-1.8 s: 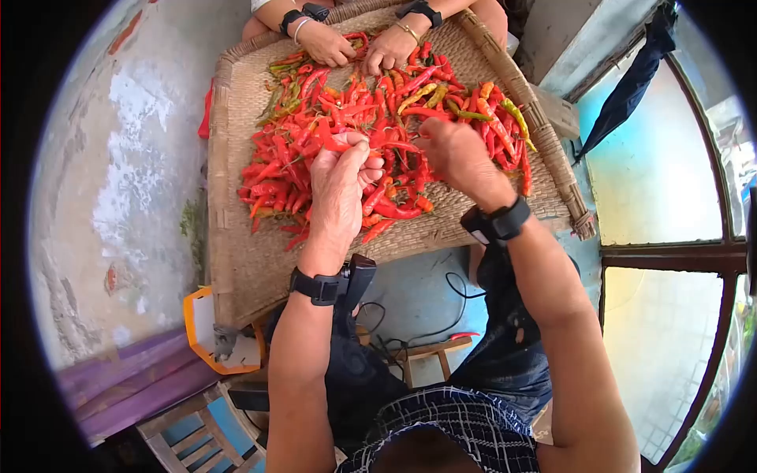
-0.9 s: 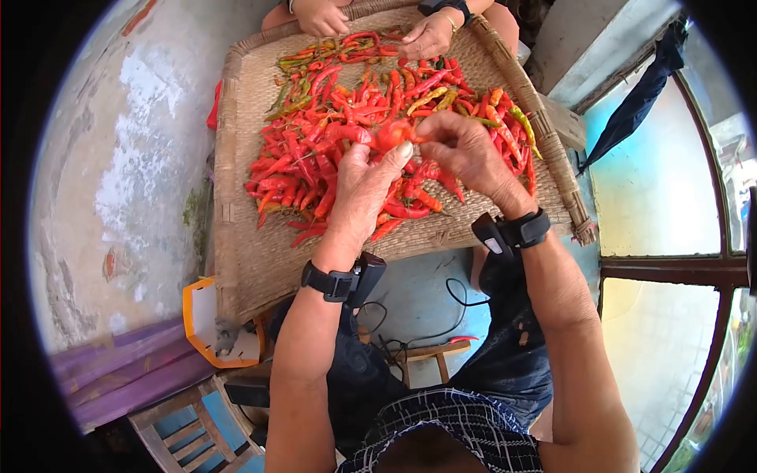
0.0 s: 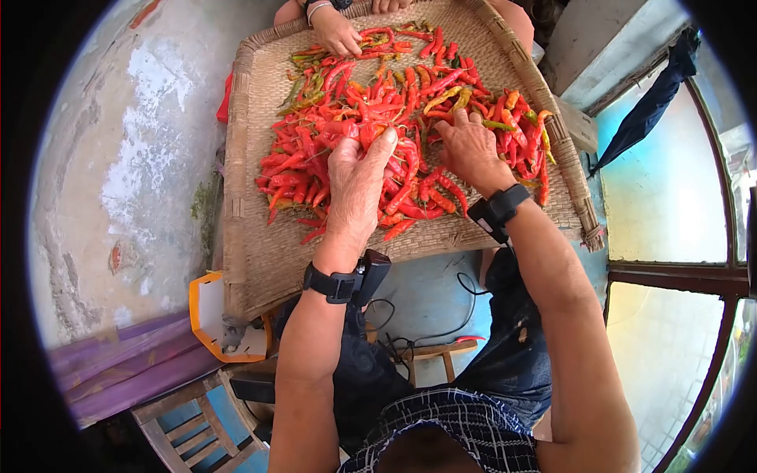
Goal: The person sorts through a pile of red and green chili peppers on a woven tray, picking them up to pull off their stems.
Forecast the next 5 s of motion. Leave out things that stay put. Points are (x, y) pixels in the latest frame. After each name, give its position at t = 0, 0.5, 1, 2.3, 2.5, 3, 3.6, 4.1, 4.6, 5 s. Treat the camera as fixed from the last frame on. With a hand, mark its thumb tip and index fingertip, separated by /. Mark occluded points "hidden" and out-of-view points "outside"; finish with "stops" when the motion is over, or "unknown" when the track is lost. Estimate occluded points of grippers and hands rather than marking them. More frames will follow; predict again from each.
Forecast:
bunch of red and orange chili peppers: (357, 131) (355, 130) (380, 130) (381, 122) (382, 129) (388, 129) (382, 120) stops
plump red chili pepper: (371, 135) (372, 134) (392, 132) (396, 128) (397, 133) (401, 135) (395, 126) stops
left hand: (390, 130)/(391, 129) (393, 129)/(392, 133) (412, 129)/(409, 133) (414, 128)/(411, 134) (415, 134)/(409, 141) (421, 134)/(417, 138) (416, 125)/(412, 127) stops
right hand: (450, 149)/(443, 131) (493, 110)/(503, 110) (538, 101)/(547, 95) (460, 124)/(458, 119) (503, 108)/(505, 90) (471, 191)/(463, 182) (533, 125)/(536, 116) (445, 172)/(435, 149) (499, 125)/(503, 113) (470, 150)/(476, 139)

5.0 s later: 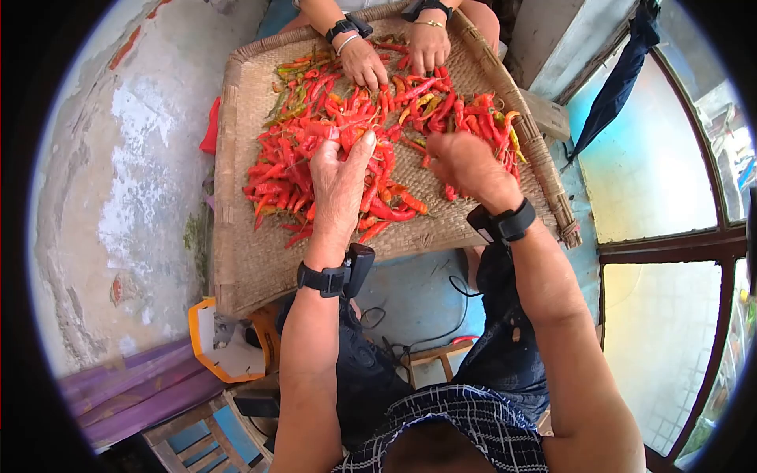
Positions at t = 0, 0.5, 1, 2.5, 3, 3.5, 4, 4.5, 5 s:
bunch of red and orange chili peppers: (337, 136) (329, 133) (321, 135) (314, 139) (294, 139) (297, 140) (305, 137) (300, 140) (302, 144)
plump red chili pepper: (351, 138) (345, 135) (335, 137) (325, 140) (305, 140) (314, 142) (321, 139) (314, 140) (316, 146)
left hand: (370, 133)/(369, 137) (363, 132)/(363, 139) (352, 131)/(353, 133) (340, 133)/(342, 135) (317, 136)/(322, 142) (329, 136)/(327, 142) (338, 135)/(335, 141) (328, 137)/(329, 142) (330, 140)/(331, 137)
right hand: (433, 154)/(438, 143) (420, 198)/(424, 194) (465, 133)/(470, 129) (376, 181)/(374, 146) (366, 178)/(362, 162) (416, 141)/(407, 123) (418, 156)/(415, 128) (394, 200)/(375, 168) (394, 186)/(385, 172)

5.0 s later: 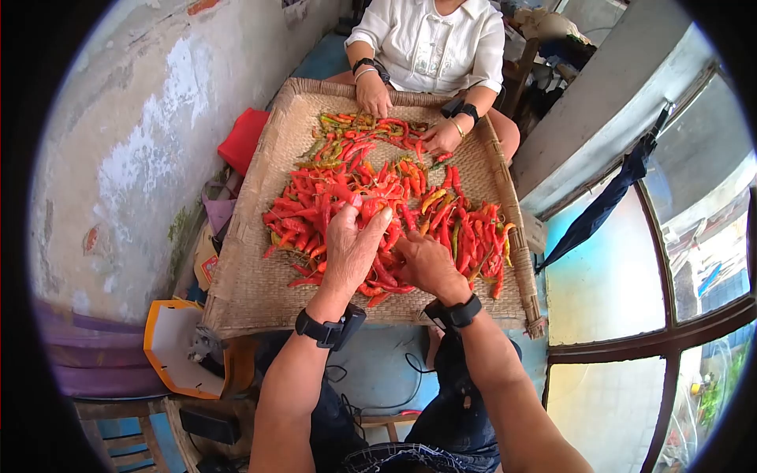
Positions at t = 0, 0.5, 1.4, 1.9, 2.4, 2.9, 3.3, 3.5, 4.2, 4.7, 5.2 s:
bunch of red and orange chili peppers: (360, 202) (369, 202) (351, 195) (392, 210) (380, 218) (361, 202) (358, 205) (346, 201) (347, 198) (348, 200) (356, 200)
tapered red chili pepper: hidden hidden hidden (405, 209) (444, 201) hidden hidden hidden hidden hidden hidden
left hand: (388, 210)/(383, 207) (398, 210)/(385, 212) (370, 215)/(349, 202) (410, 237)/(393, 187) (393, 221)/(386, 213) (382, 198)/(376, 196) (378, 200)/(371, 196) (368, 191)/(364, 188) (370, 188)/(367, 187) (372, 192)/(368, 190) (380, 194)/(376, 191)
right hand: (405, 263)/(401, 248) (444, 247)/(444, 234) (400, 229)/(406, 215) (404, 218)/(401, 207) (425, 220)/(426, 217) (426, 241)/(432, 215) (390, 248)/(390, 235) (396, 251)/(398, 244) (397, 228)/(414, 201) (397, 230)/(404, 209) (471, 230)/(468, 218)

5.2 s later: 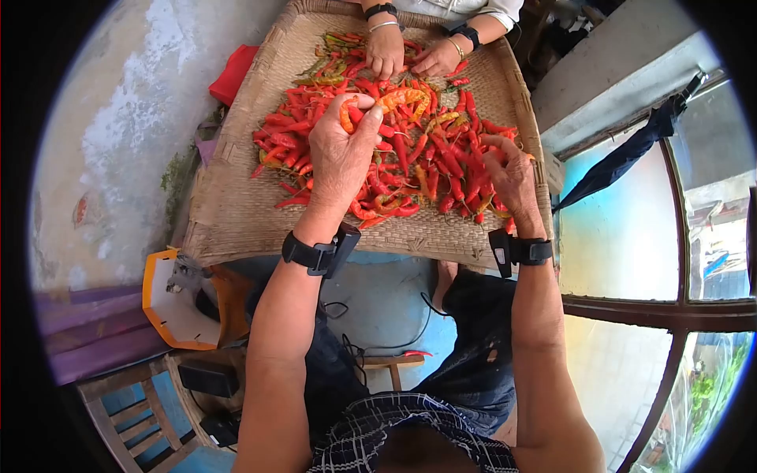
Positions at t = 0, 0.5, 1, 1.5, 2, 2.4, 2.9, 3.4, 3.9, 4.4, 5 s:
bunch of red and orange chili peppers: (350, 115) (362, 119) (355, 117) (356, 116) (358, 119) (375, 126) (363, 118) (360, 122) (356, 117) (356, 108) (377, 124)
handful of red and yellow chili peppers: hidden hidden hidden hidden hidden hidden hidden (411, 133) (417, 130) (449, 132) (405, 133)
left hand: (379, 106)/(375, 105) (390, 113)/(387, 112) (381, 109)/(380, 107) (380, 109)/(377, 107) (382, 113)/(379, 110) (398, 124)/(394, 121) (389, 114)/(386, 109) (381, 120)/(374, 111) (370, 120)/(363, 103) (361, 111)/(339, 79) (401, 123)/(396, 113)
right hand: (488, 156)/(484, 143) (465, 175)/(466, 162) (503, 150)/(510, 132) (430, 172)/(436, 140) (477, 154)/(484, 149) (525, 148)/(520, 156) (496, 140)/(501, 131) (401, 163)/(403, 131) (423, 149)/(420, 138) (450, 153)/(448, 134) (387, 166)/(396, 139)

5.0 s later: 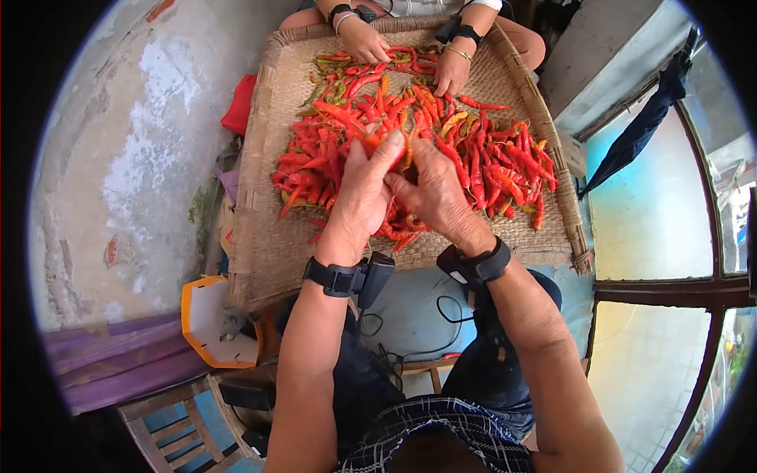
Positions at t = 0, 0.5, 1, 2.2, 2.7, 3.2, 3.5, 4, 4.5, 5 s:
bunch of red and orange chili peppers: (376, 140) (356, 155) (376, 165) (397, 177) (393, 182) (399, 189) (386, 180) (385, 187) (381, 174) (382, 165)
shriveled yellow-orange chili pepper: hidden (355, 166) (352, 188) (374, 200) (378, 201) (383, 210) (367, 199) (363, 206) (368, 192) (386, 176)
curved orange-red chili pepper: hidden hidden hidden (419, 158) (490, 111) hidden hidden hidden hidden hidden
slender red chili pepper: hidden hidden hidden hidden hidden (419, 151) (452, 133) hidden hidden hidden
short thick red chili pepper: hidden hidden (365, 178) (389, 193) (393, 194) (400, 206) (383, 191) (376, 198) (380, 182) (397, 165)
long curved red chili pepper: hidden hidden hidden hidden hidden (385, 121) (359, 122) (370, 123) (358, 128) (347, 132)
left hand: (397, 135)/(394, 125) (342, 135)/(344, 128) (369, 140)/(377, 130) (402, 156)/(409, 148) (407, 155)/(403, 150) (420, 170)/(422, 150) (396, 154)/(400, 143) (394, 154)/(404, 143) (369, 136)/(383, 135) (367, 136)/(376, 139)
right hand: (395, 179)/(398, 151) (405, 179)/(411, 175) (438, 160)/(441, 122) (435, 165)/(436, 130) (471, 122)/(462, 137) (418, 159)/(416, 168) (478, 112)/(472, 121) (426, 166)/(427, 154) (402, 186)/(404, 171) (415, 155)/(416, 160)

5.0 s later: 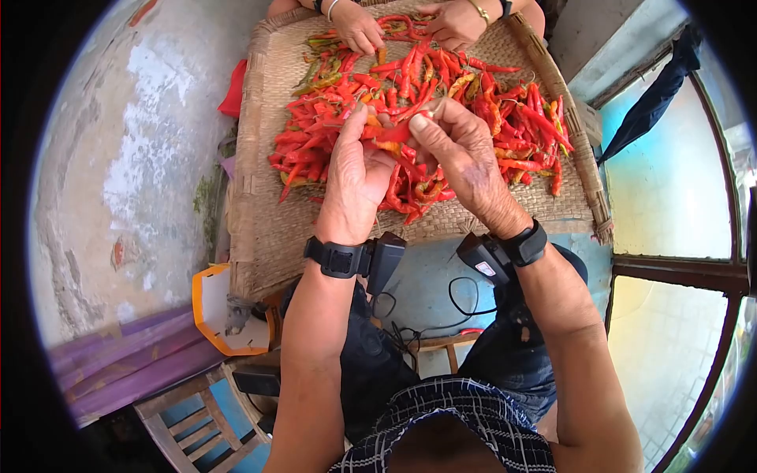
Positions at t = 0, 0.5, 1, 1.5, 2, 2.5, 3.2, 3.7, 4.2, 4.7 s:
bunch of red and orange chili peppers: (381, 134) (385, 135) (395, 142) (393, 130) (387, 127) hidden hidden hidden hidden hidden
shriveled yellow-orange chili pepper: (386, 145) (390, 153) (403, 143) (406, 129) (482, 121) hidden hidden hidden hidden hidden
straight orange-red chili pepper: hidden (389, 135) (414, 112) hidden hidden hidden hidden hidden hidden hidden
long red chili pepper: hidden hidden (406, 166) (412, 162) (407, 156) (430, 101) hidden hidden hidden hidden
long curved red chili pepper: (339, 102) (329, 108) (339, 116) (345, 96) (348, 91) (364, 86) (475, 63) hidden hidden hidden
handful of red chili peppers: hidden hidden hidden hidden hidden hidden hidden (427, 167) (434, 123) (399, 114)
left hand: (361, 105)/(372, 107) (367, 101)/(376, 98) (372, 103)/(390, 102) (392, 109)/(392, 96) (396, 108)/(396, 98) (403, 106)/(411, 99) (441, 141)/(438, 132) (411, 117)/(413, 112) (402, 115)/(404, 111) (414, 117)/(411, 108)
right hand: (414, 120)/(416, 125) (424, 141)/(432, 120) (445, 114)/(450, 116) (414, 148)/(426, 151) (482, 99)/(493, 96) (445, 121)/(459, 122) (482, 90)/(486, 88) (439, 193)/(424, 160) (435, 151)/(443, 135) (416, 132)/(416, 109)

